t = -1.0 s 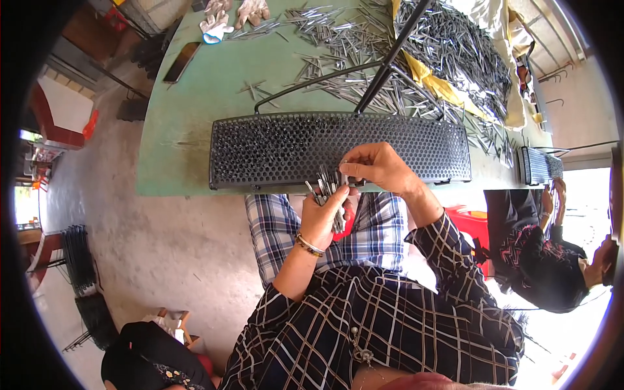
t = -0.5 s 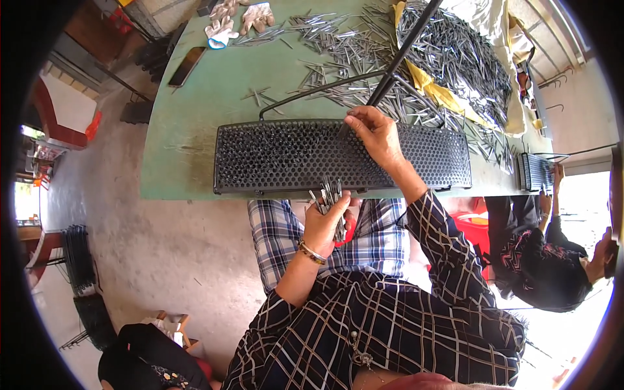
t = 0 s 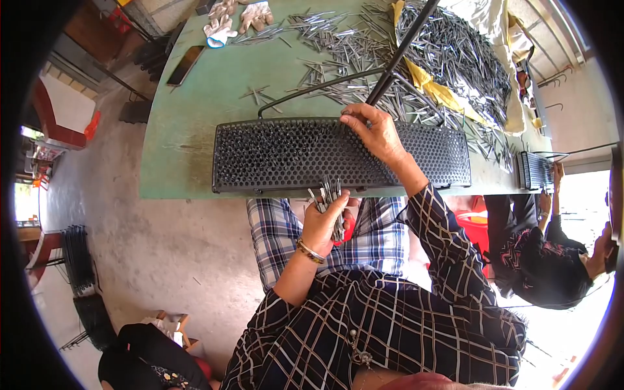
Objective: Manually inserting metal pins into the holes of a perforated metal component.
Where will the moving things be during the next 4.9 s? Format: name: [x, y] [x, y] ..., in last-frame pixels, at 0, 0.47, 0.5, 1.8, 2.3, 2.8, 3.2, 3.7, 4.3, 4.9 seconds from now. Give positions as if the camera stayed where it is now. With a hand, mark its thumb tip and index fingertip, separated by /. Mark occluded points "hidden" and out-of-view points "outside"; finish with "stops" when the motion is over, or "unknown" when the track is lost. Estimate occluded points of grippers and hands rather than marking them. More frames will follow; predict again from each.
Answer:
right hand: [345, 120]/[347, 111] [340, 131]/[342, 123] [340, 131]/[342, 123] [349, 129]/[350, 128] [332, 122]/[333, 115] [330, 131]/[330, 122] [330, 134]/[329, 125] [339, 156]/[337, 161] [342, 123]/[343, 117] [336, 134]/[336, 124]

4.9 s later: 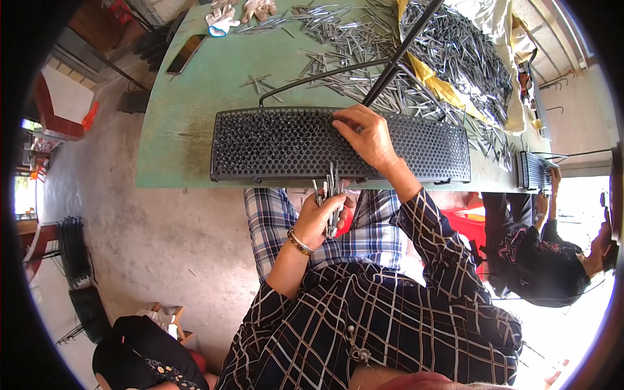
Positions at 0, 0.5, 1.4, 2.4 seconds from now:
left hand: [341, 197]/[347, 186] [343, 196]/[350, 199] [341, 196]/[345, 183] [338, 192]/[344, 181]
right hand: [337, 126]/[337, 116] [340, 122]/[339, 111] [348, 122]/[345, 116] [334, 147]/[336, 146]

